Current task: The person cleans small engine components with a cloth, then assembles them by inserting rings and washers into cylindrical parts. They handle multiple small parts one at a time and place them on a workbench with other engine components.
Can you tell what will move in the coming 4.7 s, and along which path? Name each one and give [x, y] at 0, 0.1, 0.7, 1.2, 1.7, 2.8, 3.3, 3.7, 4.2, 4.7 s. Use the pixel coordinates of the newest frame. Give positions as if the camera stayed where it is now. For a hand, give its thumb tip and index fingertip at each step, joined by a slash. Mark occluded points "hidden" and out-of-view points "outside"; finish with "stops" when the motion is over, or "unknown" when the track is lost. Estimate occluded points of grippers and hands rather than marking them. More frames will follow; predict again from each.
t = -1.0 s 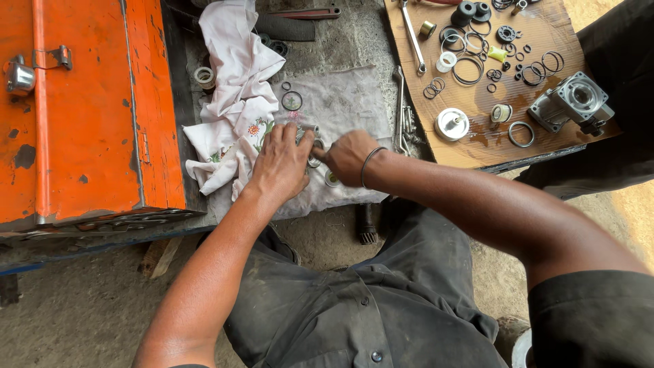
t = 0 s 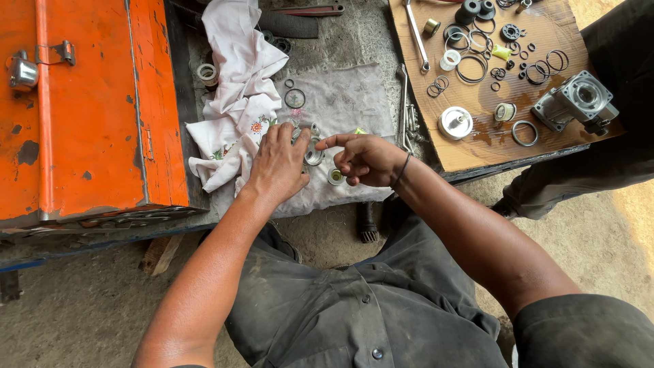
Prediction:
white plastic piston: hidden hidden [368, 168] [361, 194] [358, 204] [355, 222] [350, 229] [354, 212] [362, 165] [364, 166]
yellow grease sachet: [360, 132] [360, 132] [360, 132] [360, 132] [360, 132] [360, 132] [360, 132] [360, 132] [360, 132] [372, 128]
round metal valve housing: [306, 146] [306, 147] [294, 148] stops
left hand: [304, 178]/[305, 129] [306, 178]/[305, 129] [305, 172]/[278, 128] [360, 208]/[350, 181] [363, 213]/[355, 198] [358, 226]/[354, 209] [351, 225]/[349, 213] [356, 219]/[350, 203] [341, 214]/[335, 202] [345, 215]/[344, 210]
right hand: [346, 160]/[319, 148] [344, 171]/[320, 151] [374, 181]/[365, 144] [366, 212]/[360, 173] [361, 223]/[356, 186] [365, 238]/[352, 208] [358, 244]/[341, 214] [354, 232]/[352, 198] [360, 159]/[371, 142] [375, 120]/[373, 120]

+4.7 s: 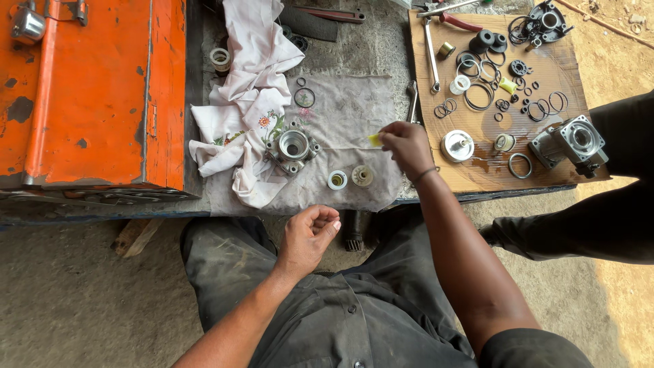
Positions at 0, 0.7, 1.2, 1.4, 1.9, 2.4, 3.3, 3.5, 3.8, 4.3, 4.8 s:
yellow grease sachet: [376, 140] [343, 213] [340, 218] [337, 218] [331, 214] [331, 214] [333, 216] [339, 217] [333, 222] [394, 212] [380, 116]
left hand: [338, 222]/[337, 217] [342, 219]/[342, 225] [343, 222]/[347, 226] [339, 222]/[343, 226] [334, 218]/[338, 220] [333, 217]/[331, 230] [333, 220]/[329, 235] [343, 218]/[333, 230] unknown
right hand: [379, 132]/[377, 132] [357, 220]/[349, 208] [352, 222]/[345, 215] [348, 221]/[342, 213] [342, 216]/[335, 212] [342, 215]/[336, 212] [341, 217]/[336, 216] [345, 224]/[341, 222] [339, 226]/[337, 223] [412, 215]/[404, 211] [418, 211]/[416, 206]

